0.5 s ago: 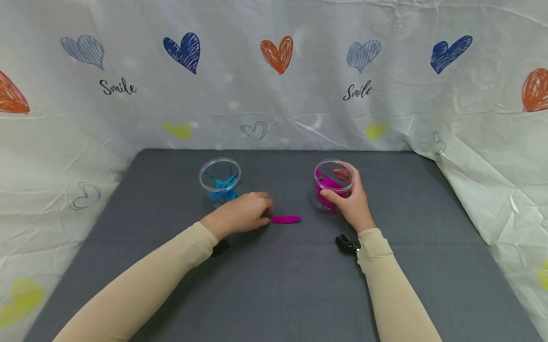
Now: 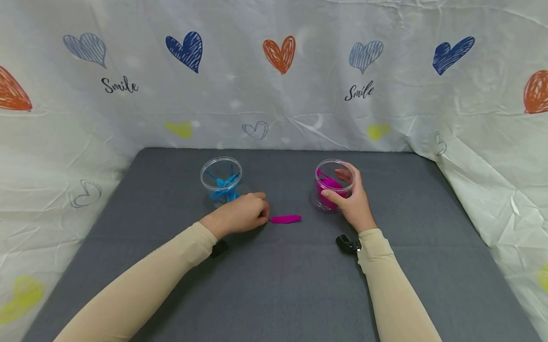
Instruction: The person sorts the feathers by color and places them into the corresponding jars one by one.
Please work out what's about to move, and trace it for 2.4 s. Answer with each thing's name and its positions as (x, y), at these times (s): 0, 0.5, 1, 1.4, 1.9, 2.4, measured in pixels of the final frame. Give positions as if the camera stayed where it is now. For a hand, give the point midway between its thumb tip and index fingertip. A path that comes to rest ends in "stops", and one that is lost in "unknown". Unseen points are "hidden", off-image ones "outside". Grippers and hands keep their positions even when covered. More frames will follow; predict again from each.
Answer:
magenta feather: (285, 219) (285, 220) (295, 198) (313, 175) (328, 181) (328, 186)
left hand: (251, 220) (248, 220) (256, 202) (271, 176) (294, 176) (306, 181)

